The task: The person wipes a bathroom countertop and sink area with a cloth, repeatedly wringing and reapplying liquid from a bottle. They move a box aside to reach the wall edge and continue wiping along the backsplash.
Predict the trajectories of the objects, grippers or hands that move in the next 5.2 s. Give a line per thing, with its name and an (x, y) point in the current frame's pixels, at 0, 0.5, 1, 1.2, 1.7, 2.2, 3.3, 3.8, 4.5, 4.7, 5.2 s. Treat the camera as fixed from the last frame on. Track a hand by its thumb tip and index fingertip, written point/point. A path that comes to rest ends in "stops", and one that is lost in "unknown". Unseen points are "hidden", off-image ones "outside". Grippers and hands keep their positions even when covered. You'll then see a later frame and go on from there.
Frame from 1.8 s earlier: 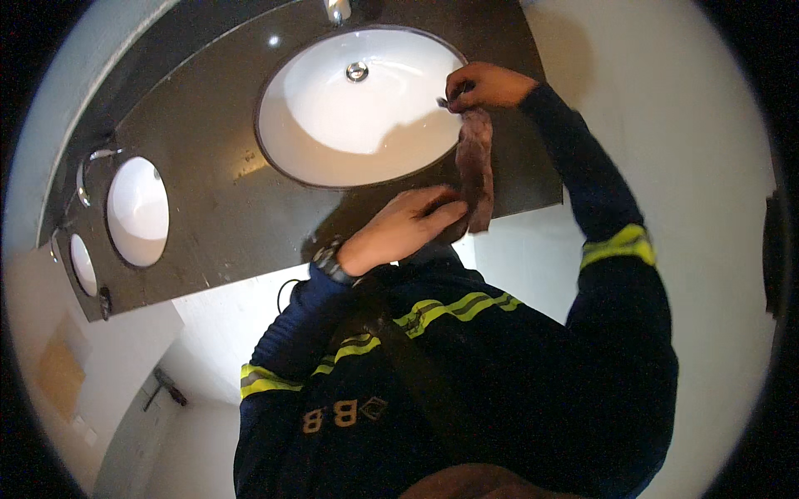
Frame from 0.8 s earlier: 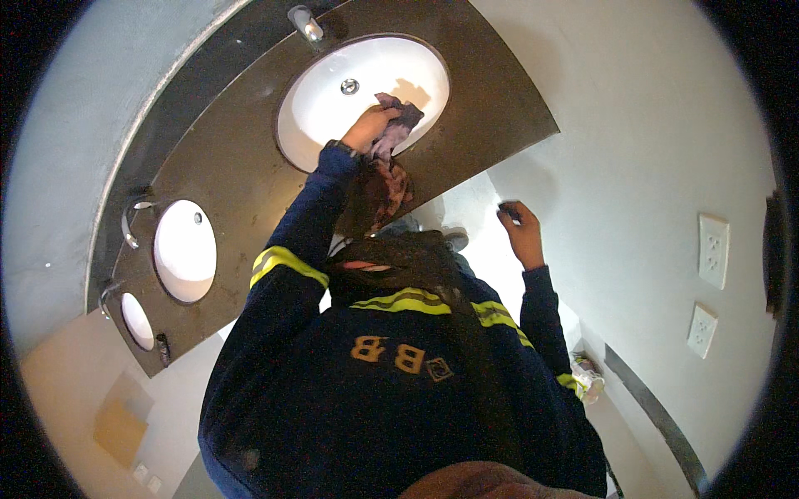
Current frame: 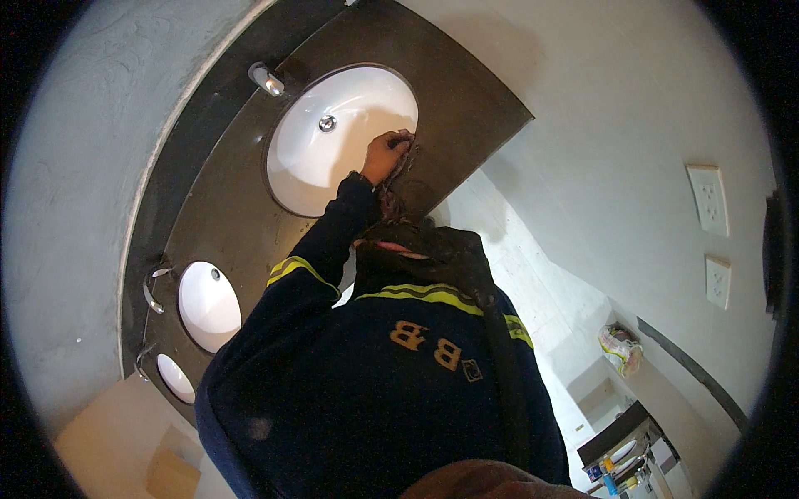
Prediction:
stained purple cloth: (397, 175) (395, 166) (399, 171) (403, 170) (419, 117) (424, 140) (421, 105) (374, 170) (352, 374) (313, 406) (208, 439)
left hand: (405, 139)/(403, 138) (397, 133)/(401, 131) (417, 136)/(413, 136) (422, 132)/(416, 134) (413, 74)/(406, 78) (430, 115)/(423, 118) (427, 83)/(423, 90) (401, 156)/(393, 152) (302, 367)/(310, 362) (266, 402)/(271, 394) (187, 435)/(186, 433)
right hand: (502, 329)/(502, 327) (516, 311)/(517, 310) (512, 323)/(512, 321) (513, 320)/(513, 319) (532, 306)/(533, 306) (533, 307)/(533, 307) (557, 288)/(558, 285) (548, 281)/(548, 277) (380, 346)/(374, 317) (315, 395)/(308, 376) (201, 433)/(199, 428)

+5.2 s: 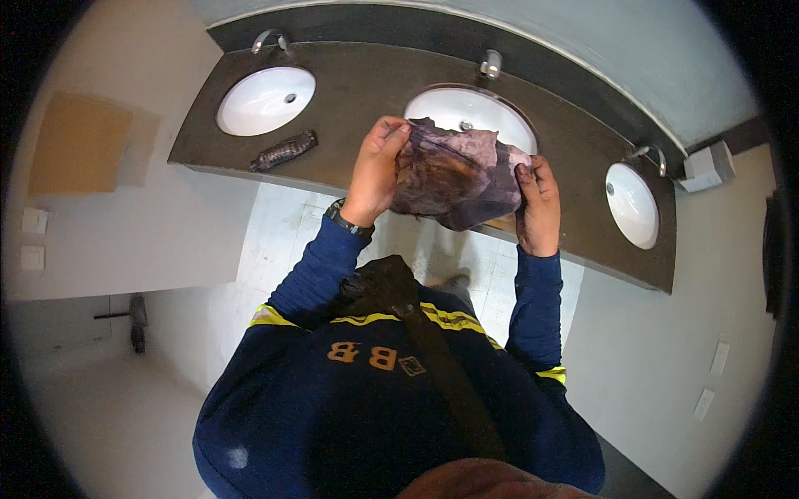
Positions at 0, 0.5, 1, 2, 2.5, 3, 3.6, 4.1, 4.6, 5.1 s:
stained purple cloth: (457, 175) (350, 153) (325, 113) (334, 179) (369, 188) (335, 189) (327, 164) (329, 157) (337, 147) (332, 139)
dark plastic bottle: (285, 151) (285, 151) (285, 151) (285, 151) (309, 154) (315, 143) (329, 109) (310, 118) stops
left hand: (409, 127)/(415, 125) (329, 115)/(329, 109) (280, 95)/(283, 82) (306, 103)/(314, 90) (278, 175)/(272, 157) (286, 147)/(294, 125) (323, 127)/(299, 80) (305, 131)/(300, 91) (301, 132)/(296, 88) (312, 139)/(308, 89)
right hand: (525, 170)/(524, 164) (392, 138)/(393, 133) (384, 75)/(373, 72) (348, 149)/(351, 139) (392, 155)/(389, 147) (323, 166)/(338, 130) (325, 133)/(348, 106) (319, 123)/(336, 91) (339, 128)/(354, 96) (341, 118)/(351, 95)

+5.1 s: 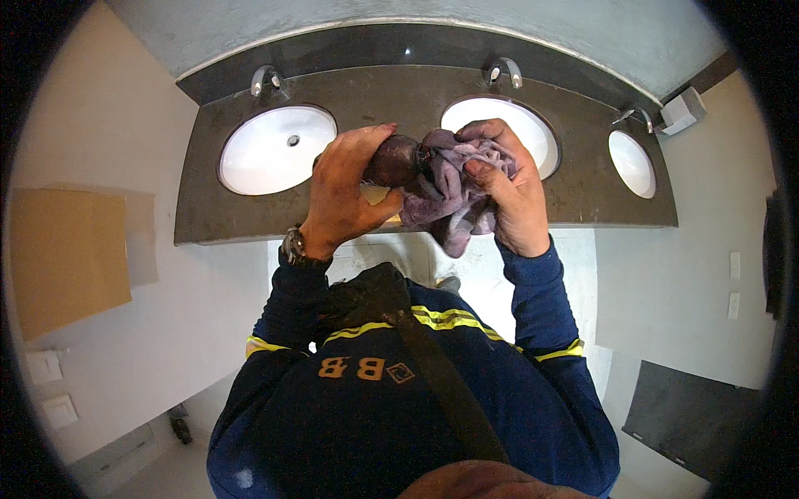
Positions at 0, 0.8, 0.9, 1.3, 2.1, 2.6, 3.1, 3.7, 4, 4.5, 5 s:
stained purple cloth: (457, 187) (449, 202) (449, 204) (446, 203) (460, 186) (468, 191) (480, 194) (484, 194) (489, 191) (464, 174) (468, 189)
dark plastic bottle: (382, 162) (377, 151) (379, 151) (379, 146) (379, 115) (405, 102) (442, 74) (469, 66) (446, 95) (408, 150) (334, 163)
left hand: (396, 186)/(393, 131) (394, 179)/(416, 117) (394, 179)/(419, 116) (395, 174)/(428, 112) (410, 152)/(451, 101) (436, 143)/(485, 102) (460, 135)/(510, 102) (476, 136)/(526, 107) (463, 146)/(509, 107) (415, 172)/(399, 128) (347, 170)/(328, 148)
right hand: (466, 163)/(463, 137) (465, 171)/(472, 156) (467, 170)/(475, 160) (466, 170)/(472, 161) (471, 159)/(478, 144) (486, 163)/(492, 149) (499, 168)/(504, 152) (505, 168)/(510, 152) (510, 164)/(512, 150) (490, 142)/(478, 126) (504, 168)/(496, 148)

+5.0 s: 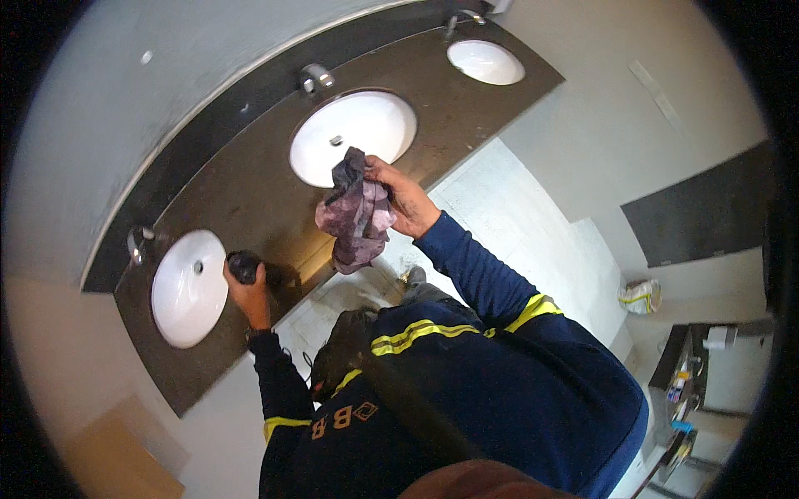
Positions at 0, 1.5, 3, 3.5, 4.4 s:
stained purple cloth: (356, 215) (380, 235) (393, 241) (393, 243) (370, 218)
dark plastic bottle: (246, 267) (189, 265) (175, 201) (176, 202) (177, 220)
left hand: (260, 264)/(233, 258) (190, 265)/(182, 264) (178, 195)/(166, 204) (169, 197)/(169, 209) (310, 201)/(317, 184)
right hand: (371, 173)/(353, 161) (399, 202)/(388, 197) (419, 226)/(417, 216) (422, 225)/(419, 217) (398, 203)/(395, 183)

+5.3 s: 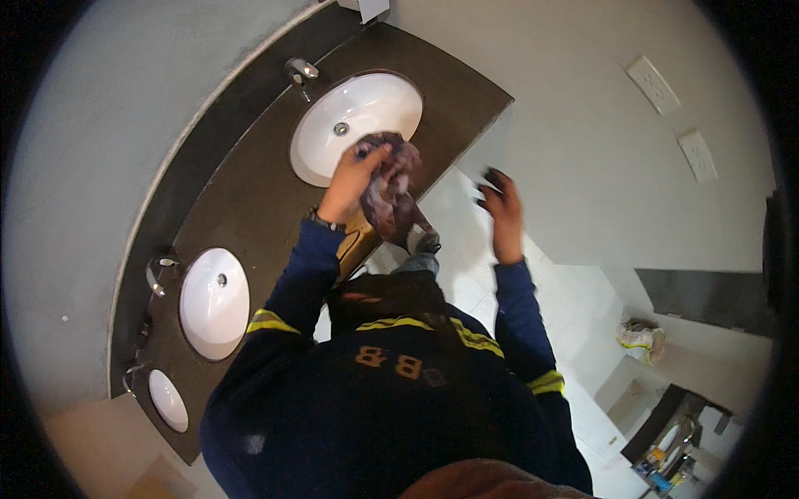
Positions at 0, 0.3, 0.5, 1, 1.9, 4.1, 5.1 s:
stained purple cloth: (391, 185) (372, 121) (385, 114) (390, 110) (390, 114) (413, 126) (390, 155)
left hand: (387, 148)/(393, 145) (366, 93)/(371, 99) (371, 92)/(375, 93) (375, 88)/(371, 86) (384, 103)/(378, 95) (424, 103)/(422, 108) (412, 141)/(406, 146)
right hand: (491, 197)/(493, 177) (571, 265)/(573, 259) (565, 285)/(567, 283) (555, 315)/(558, 312) (555, 305)/(557, 301) (546, 315)/(548, 312) (544, 299)/(546, 295)

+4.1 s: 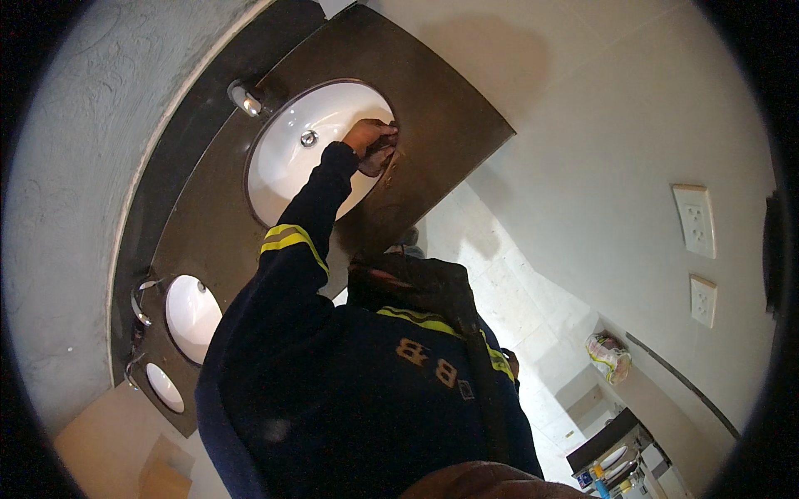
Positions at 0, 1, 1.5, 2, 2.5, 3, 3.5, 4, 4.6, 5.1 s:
stained purple cloth: (378, 153) (346, 196) (394, 115) (359, 94) (297, 142) (287, 185) (365, 292) (328, 220) (288, 170) (286, 165)
left hand: (394, 125)/(392, 128) (372, 182)/(367, 182) (385, 98)/(382, 86) (336, 83)/(330, 82) (279, 145)/(259, 145) (258, 182)/(267, 171) (312, 274)/(323, 256) (261, 236)/(257, 222) (246, 392)/(245, 387) (381, 406)/(383, 405)
right hand: (498, 353)/(502, 347) (498, 339)/(502, 333) (508, 337)/(510, 331) (521, 330)/(525, 322) (529, 313)/(532, 304) (528, 255)/(527, 246) (370, 249)/(348, 242) (317, 196)/(313, 186) (280, 153)/(286, 143) (283, 139)/(281, 136)

